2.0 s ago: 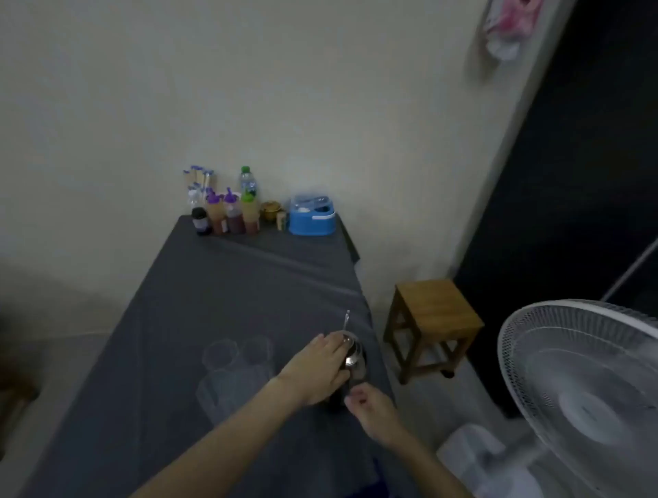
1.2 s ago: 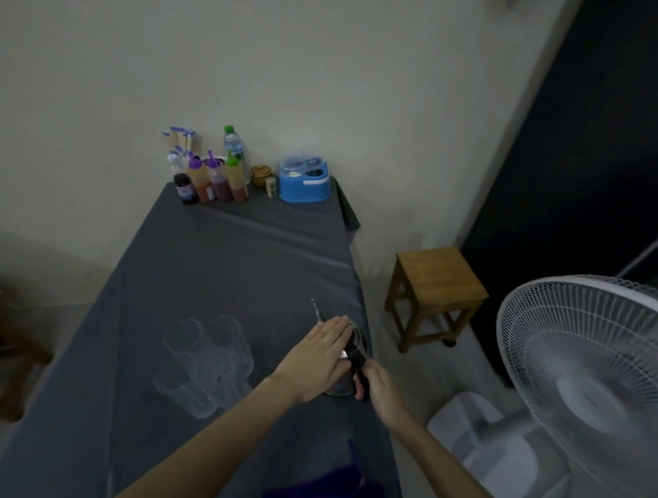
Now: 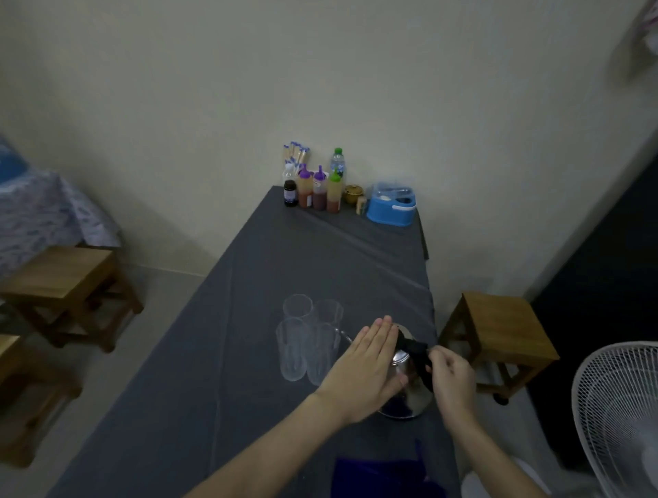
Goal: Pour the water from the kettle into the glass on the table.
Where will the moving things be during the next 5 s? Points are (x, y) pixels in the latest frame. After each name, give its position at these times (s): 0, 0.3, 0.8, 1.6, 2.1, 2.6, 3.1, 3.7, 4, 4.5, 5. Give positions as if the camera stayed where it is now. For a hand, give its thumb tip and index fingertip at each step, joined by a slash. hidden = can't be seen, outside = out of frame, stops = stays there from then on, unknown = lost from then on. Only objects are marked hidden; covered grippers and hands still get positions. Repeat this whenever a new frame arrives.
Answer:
steel kettle with black handle: (404, 384) (402, 379) (409, 360) (406, 348) (407, 345) (406, 345) (410, 348) (409, 347) (410, 361) (391, 361) (374, 334)
left hand: (406, 371)/(395, 323) (399, 367)/(383, 318) (401, 357)/(380, 308) (393, 349)/(367, 301) (395, 345)/(367, 299) (393, 343)/(367, 299) (395, 342)/(370, 300) (396, 342)/(371, 298) (396, 349)/(380, 305) (390, 342)/(381, 297) (361, 330)/(340, 287)
right hand: (429, 351)/(419, 365) (424, 338)/(420, 362) (422, 317)/(423, 339) (409, 301)/(411, 321) (408, 297)/(412, 317) (407, 298)/(412, 319) (413, 299)/(417, 321) (413, 299)/(415, 323) (423, 316)/(424, 339) (421, 321)/(414, 339) (384, 288)/(390, 311)

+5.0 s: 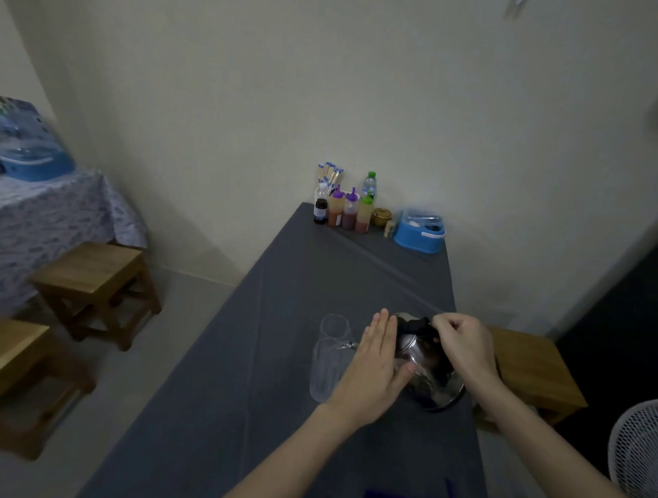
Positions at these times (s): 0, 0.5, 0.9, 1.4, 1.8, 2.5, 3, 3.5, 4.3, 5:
steel kettle with black handle: (428, 366) (423, 352) (423, 348) (422, 344) (422, 343) (424, 347) (432, 371) (436, 366) (445, 334) (438, 324)
left hand: (415, 360)/(392, 313) (412, 355)/(381, 307) (409, 352)/(378, 306) (409, 351)/(374, 305) (408, 349)/(374, 304) (410, 354)/(378, 306) (418, 358)/(400, 312) (437, 339)/(425, 302) (432, 327)/(404, 291) (426, 324)/(395, 288)
right hand: (436, 319)/(444, 343) (423, 304)/(430, 329) (418, 299)/(424, 323) (416, 297)/(424, 319) (414, 295)/(419, 318) (418, 297)/(426, 322) (444, 322)/(445, 347) (463, 324)/(451, 335) (443, 287)/(448, 308) (431, 280)/(439, 298)

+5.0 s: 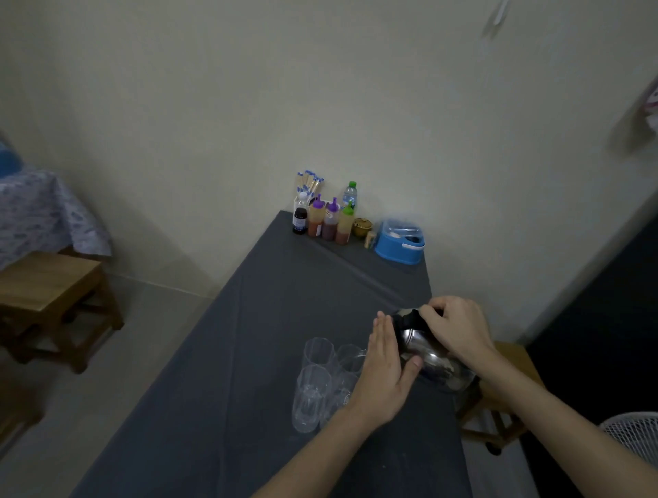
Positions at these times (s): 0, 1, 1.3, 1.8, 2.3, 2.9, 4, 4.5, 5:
steel kettle with black handle: (432, 353) (437, 368) (438, 387) (417, 373) (402, 344) (399, 340) (395, 330) stops
left hand: (421, 355)/(385, 314) (423, 358)/(395, 317) (433, 363)/(409, 323) (418, 346)/(402, 308) (391, 332)/(363, 296) (385, 336)/(352, 300) (388, 337)/(347, 300) (386, 337)/(342, 301) (387, 341)/(343, 305)
right hand: (424, 306)/(432, 324) (439, 316)/(444, 342) (455, 336)/(454, 362) (443, 327)/(433, 344) (402, 294)/(404, 318) (388, 292)/(388, 312) (381, 288)/(391, 308) (375, 286)/(385, 308) (380, 290)/(392, 312)

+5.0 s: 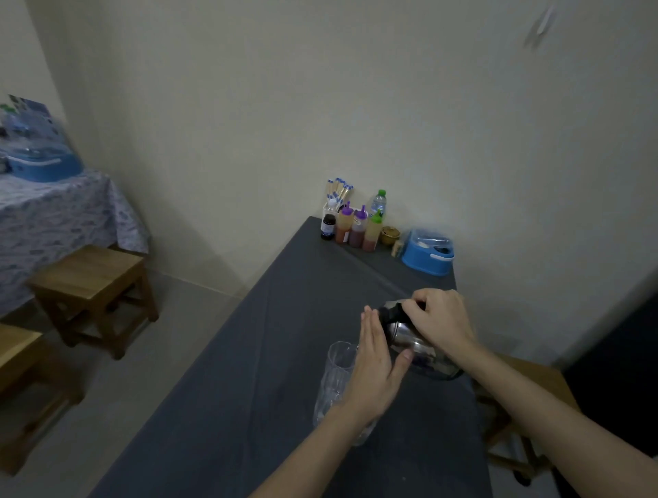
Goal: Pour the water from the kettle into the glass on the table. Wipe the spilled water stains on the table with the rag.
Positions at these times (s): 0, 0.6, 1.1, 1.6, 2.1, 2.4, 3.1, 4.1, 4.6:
steel kettle with black handle: (417, 342) (435, 373) (452, 406) (450, 400) (449, 395) stops
dark purple rag: hidden hidden outside outside outside outside outside (428, 474) (405, 466)
left hand: (413, 348)/(370, 310) (436, 364)/(411, 316) (483, 391)/(474, 354) (472, 403)/(465, 363) (480, 432)/(476, 393) outside/(378, 497) (235, 451)/(231, 421) stops
right hand: (408, 297)/(419, 321) (452, 328)/(454, 353) (497, 394)/(490, 394) (484, 400)/(484, 402) (491, 438)/(497, 432) outside outside (415, 445)/(424, 436) (387, 454)/(385, 439)

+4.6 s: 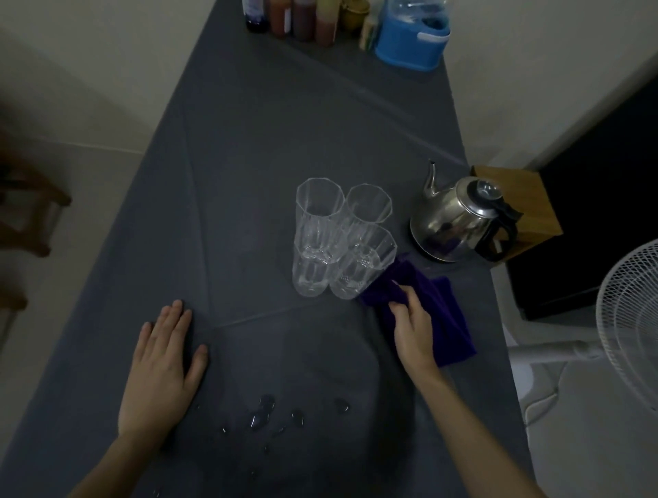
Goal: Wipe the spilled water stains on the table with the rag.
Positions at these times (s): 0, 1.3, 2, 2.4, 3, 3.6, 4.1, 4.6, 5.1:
dark purple rag: (419, 313) (373, 451) (291, 443) (153, 452) (133, 471) (323, 449) (388, 425) (334, 421) (206, 466)
left hand: (205, 346)/(188, 313) (109, 431)/(104, 386) (106, 427)/(100, 385) (97, 428)/(102, 385) (92, 432)/(100, 386) (91, 430)/(101, 386) (91, 430)/(100, 388) (92, 430)/(100, 387) (90, 432)/(95, 387)
right hand: (393, 302)/(387, 285) (372, 476)/(415, 391) (293, 430)/(308, 380) (123, 481)/(172, 371) outside/(88, 468) (322, 452)/(306, 433) (390, 483)/(379, 389) (325, 441)/(329, 398) outside/(193, 459)

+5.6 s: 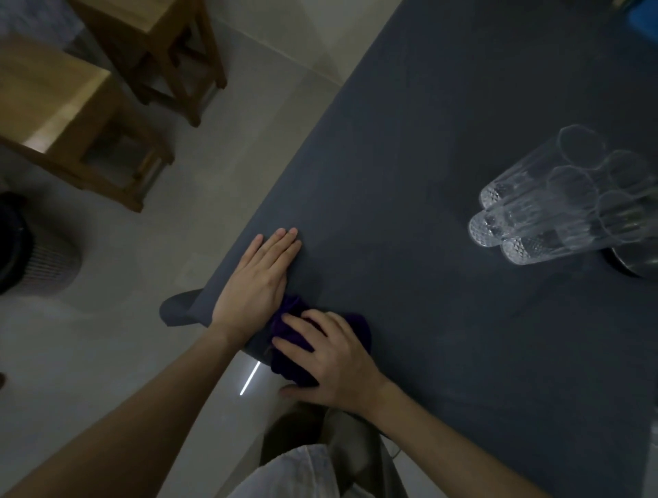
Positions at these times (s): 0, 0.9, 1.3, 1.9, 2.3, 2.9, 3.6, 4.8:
dark purple rag: (316, 341) (537, 413) (526, 387) (337, 366) (525, 400) (399, 370) (565, 418) (545, 419)
left hand: (283, 268)/(295, 238) (287, 268)/(294, 241) (287, 268)/(296, 240) (286, 267)/(296, 239) (287, 268)/(297, 240) (306, 275)/(293, 238) (304, 276)/(293, 241) (419, 318)/(417, 288)
right hand: (280, 385)/(279, 340) (522, 427)/(520, 400) (506, 373)/(520, 364) (305, 393)/(311, 359) (515, 405)/(525, 389) (360, 384)/(369, 354) (548, 426)/(557, 405) (528, 441)/(534, 409)

